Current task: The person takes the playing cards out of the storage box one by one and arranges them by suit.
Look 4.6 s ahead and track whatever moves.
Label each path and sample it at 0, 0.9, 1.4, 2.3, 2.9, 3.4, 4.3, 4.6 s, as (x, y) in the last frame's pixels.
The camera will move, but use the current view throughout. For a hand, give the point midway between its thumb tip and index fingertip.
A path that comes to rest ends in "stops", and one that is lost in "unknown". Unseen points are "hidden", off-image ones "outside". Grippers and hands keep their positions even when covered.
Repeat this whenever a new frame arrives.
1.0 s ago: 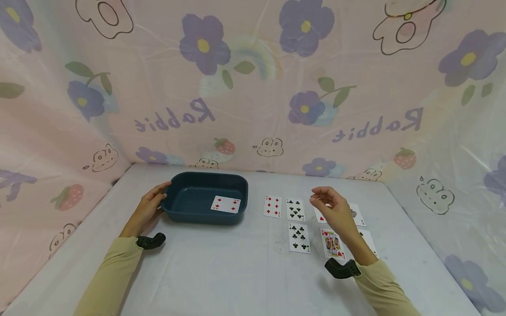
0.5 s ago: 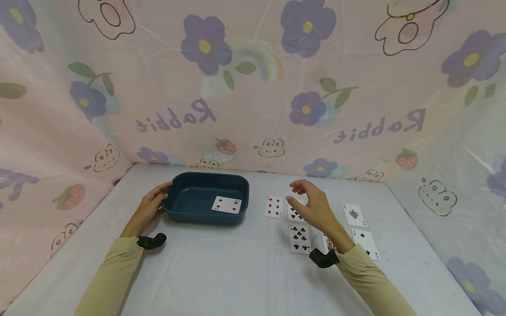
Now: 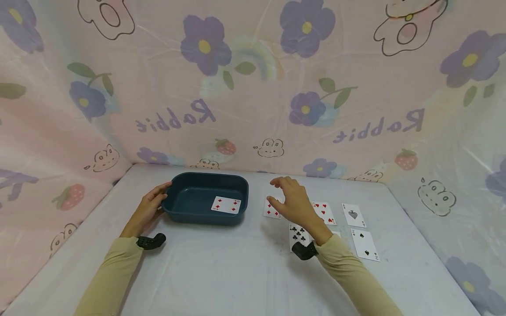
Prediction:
right hand: (272, 192) (236, 192) (226, 196) (224, 205) stops

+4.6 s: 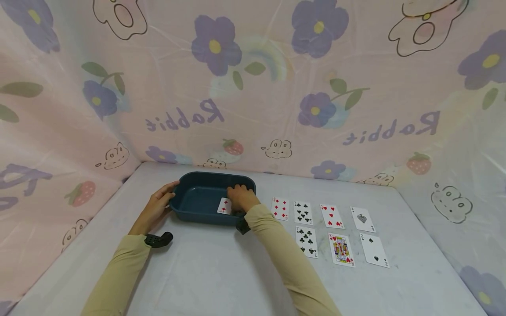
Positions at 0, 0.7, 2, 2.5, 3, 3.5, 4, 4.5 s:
four of diamonds playing card: (229, 207) (230, 206) (225, 199) (227, 191) (235, 186) (254, 184) (274, 191) (281, 206)
right hand: (232, 205) (230, 203) (228, 194) (233, 186) (244, 183) (264, 182) (285, 190) (293, 205)

